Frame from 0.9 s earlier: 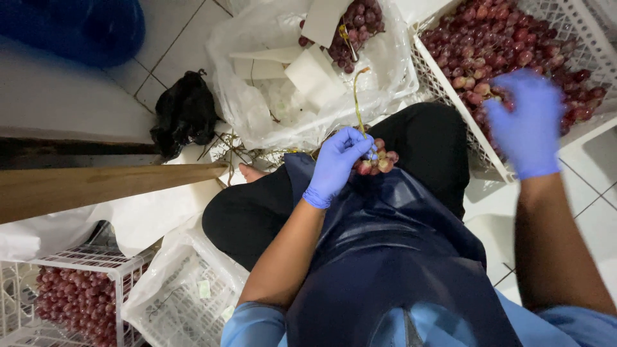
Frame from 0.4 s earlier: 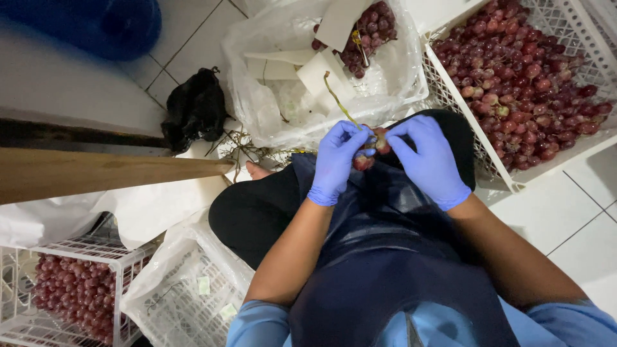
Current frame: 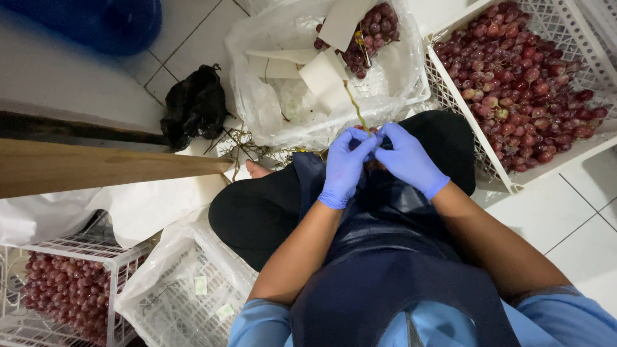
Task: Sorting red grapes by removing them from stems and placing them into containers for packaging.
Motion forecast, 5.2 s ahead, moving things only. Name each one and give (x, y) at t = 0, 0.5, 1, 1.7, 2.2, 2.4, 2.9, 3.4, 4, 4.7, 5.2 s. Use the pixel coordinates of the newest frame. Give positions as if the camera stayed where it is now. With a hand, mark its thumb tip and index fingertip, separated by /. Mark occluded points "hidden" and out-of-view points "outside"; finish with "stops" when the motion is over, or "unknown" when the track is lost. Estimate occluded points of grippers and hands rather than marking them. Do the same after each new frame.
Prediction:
small red grape bunch: (373, 154) (390, 161) (386, 177) (340, 175) (375, 166) (371, 174) (354, 184) (361, 189) (382, 205) (364, 203) (317, 209)
left hand: (373, 136)/(367, 138) (381, 153)/(381, 150) (386, 166)/(382, 171) (333, 151)/(336, 158) (373, 138)/(374, 140) (377, 147)/(378, 150) (358, 147)/(359, 155) (364, 155)/(367, 157) (391, 190)/(393, 191) (370, 189)/(375, 191) (317, 185)/(328, 192)
right hand: (375, 152)/(377, 142) (389, 152)/(387, 154) (387, 168)/(389, 171) (515, 101)/(509, 107) (429, 137)/(422, 115) (380, 157)/(379, 142) (412, 126)/(400, 121) (365, 165)/(370, 158) (417, 156)/(412, 161) (381, 190)/(365, 172) (378, 155)/(361, 156)

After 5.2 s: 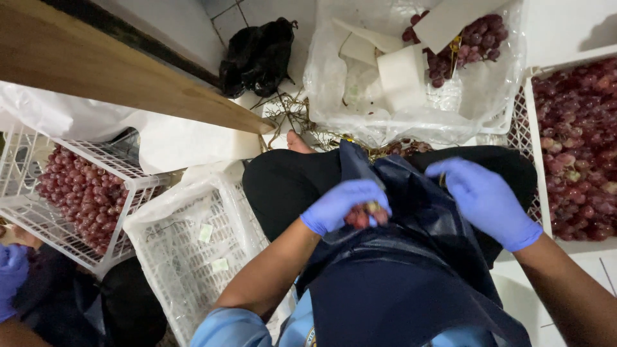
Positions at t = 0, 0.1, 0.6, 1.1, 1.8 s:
small red grape bunch: (366, 214) (353, 187) (360, 177) (379, 174) (391, 192)
bare green grape stem piece: (442, 179) (433, 170) (393, 124) stops
left hand: (376, 191)/(383, 201) (358, 159)/(372, 171) (355, 144)/(372, 147) (385, 167)/(381, 153) (395, 174)/(404, 181)
right hand: (451, 182)/(432, 177) (435, 161)/(419, 147) (373, 172)/(377, 165) (400, 165)/(402, 167) (590, 156)/(597, 159)

